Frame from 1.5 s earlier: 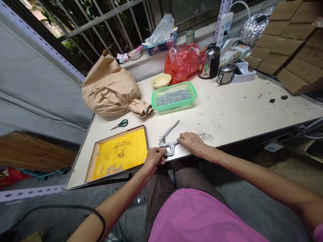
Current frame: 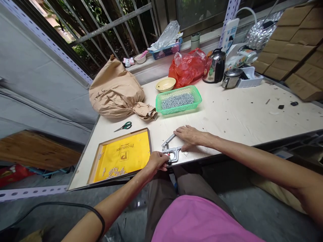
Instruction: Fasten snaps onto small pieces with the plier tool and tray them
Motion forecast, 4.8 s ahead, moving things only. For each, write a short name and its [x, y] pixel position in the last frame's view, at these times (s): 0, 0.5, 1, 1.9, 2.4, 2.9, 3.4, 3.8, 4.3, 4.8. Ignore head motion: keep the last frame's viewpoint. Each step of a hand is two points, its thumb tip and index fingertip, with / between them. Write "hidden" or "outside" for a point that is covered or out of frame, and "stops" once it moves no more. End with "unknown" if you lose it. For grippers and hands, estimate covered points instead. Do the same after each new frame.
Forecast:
silver snap pliers: [174, 147] [175, 147] [181, 143] [174, 145] [175, 141] [177, 150] stops
left hand: [172, 157]/[168, 161] [173, 153]/[171, 149] [182, 149]/[180, 139] [196, 159]/[194, 151] [170, 176]/[171, 171] [148, 163]/[148, 163] [149, 168]/[147, 167] [146, 171]/[149, 172] [145, 176]/[148, 175] [141, 166]/[145, 164]
right hand: [182, 151]/[175, 135] [181, 148]/[174, 139] [185, 148]/[183, 139] [184, 131]/[185, 132] [170, 159]/[171, 161] [156, 115]/[158, 113] [164, 139]/[164, 136] [145, 149]/[143, 139] [147, 150]/[143, 144] [147, 149]/[146, 144]

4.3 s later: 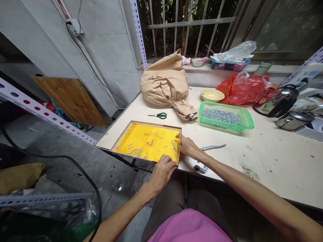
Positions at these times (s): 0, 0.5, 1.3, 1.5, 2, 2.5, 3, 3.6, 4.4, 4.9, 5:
silver snap pliers: [203, 160] [203, 160] [203, 160] [205, 159] [209, 158] [207, 157] stops
left hand: [176, 167]/[178, 168] [175, 156]/[177, 157] [172, 142]/[173, 143] [183, 145]/[183, 146] [210, 161]/[208, 164] [211, 164]/[208, 166] stops
right hand: [180, 144]/[176, 138] [182, 144]/[180, 138] [220, 161]/[216, 156] [220, 167]/[215, 163] [232, 167]/[226, 168] [231, 167]/[225, 166] [226, 167]/[225, 160] [225, 166]/[222, 149] [226, 167]/[225, 152] [230, 147]/[228, 150] [230, 147]/[227, 150]

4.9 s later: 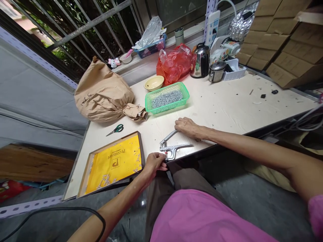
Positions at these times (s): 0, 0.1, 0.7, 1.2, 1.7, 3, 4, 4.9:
silver snap pliers: [172, 145] [172, 145] [171, 148] [176, 146] [177, 144] [166, 143] [167, 146] [162, 147]
left hand: [168, 154]/[166, 158] [167, 155]/[166, 158] [165, 155]/[165, 158] [177, 153]/[174, 145] [177, 146]/[175, 146] [139, 149]/[141, 152] [168, 168]/[174, 162] [158, 158]/[162, 157]
right hand: [179, 128]/[179, 131] [179, 129]/[179, 131] [183, 149]/[180, 139] [183, 150]/[178, 145] [180, 144]/[182, 145] [166, 157]/[166, 157] [168, 136]/[169, 135] [150, 101]/[147, 95]

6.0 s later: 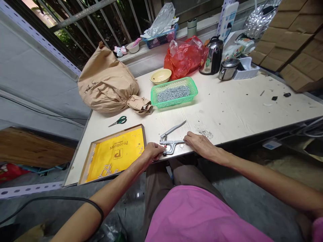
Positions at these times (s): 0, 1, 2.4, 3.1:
silver snap pliers: [172, 140] [172, 141] [169, 142] [165, 139]
left hand: [169, 148]/[164, 154] [170, 151]/[164, 156] [188, 151]/[190, 146] [144, 161]/[147, 159]
right hand: [187, 142]/[187, 144] [183, 145]/[181, 132] [182, 128]/[183, 129] [162, 151]/[163, 151]

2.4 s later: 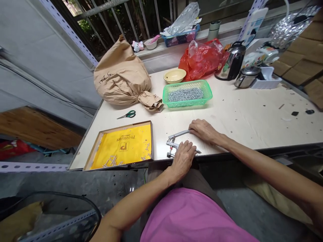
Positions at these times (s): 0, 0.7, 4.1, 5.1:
silver snap pliers: [179, 142] [175, 138] [169, 143] [181, 135]
left hand: [196, 154]/[198, 149] [151, 157]/[153, 155] [189, 156]/[191, 155] [177, 141]/[172, 146]
right hand: [191, 130]/[192, 131] [169, 150]/[170, 150] unknown

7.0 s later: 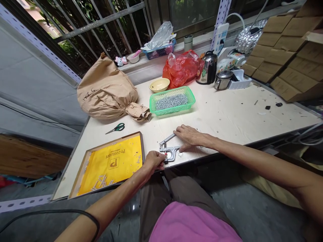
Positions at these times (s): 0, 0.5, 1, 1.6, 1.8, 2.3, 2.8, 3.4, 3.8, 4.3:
silver snap pliers: [171, 147] [171, 146] [176, 143] [172, 144] [168, 146] [166, 145] [165, 154] [165, 148] [169, 144] [171, 142]
left hand: [170, 154]/[165, 159] [167, 152]/[166, 151] [177, 148]/[175, 140] [180, 151]/[179, 143] [192, 159]/[189, 150] [197, 167]/[190, 151] [124, 168]/[129, 165] [104, 174]/[105, 175] [157, 149]/[155, 149] [169, 147]/[165, 152]
right hand: [180, 152]/[176, 136] [180, 149]/[178, 139] [181, 147]/[180, 140] [180, 145]/[181, 139] [180, 134]/[181, 134] [160, 156]/[161, 159] [163, 97]/[161, 91] [172, 154]/[169, 150] [179, 146]/[176, 147] [180, 145]/[177, 145]

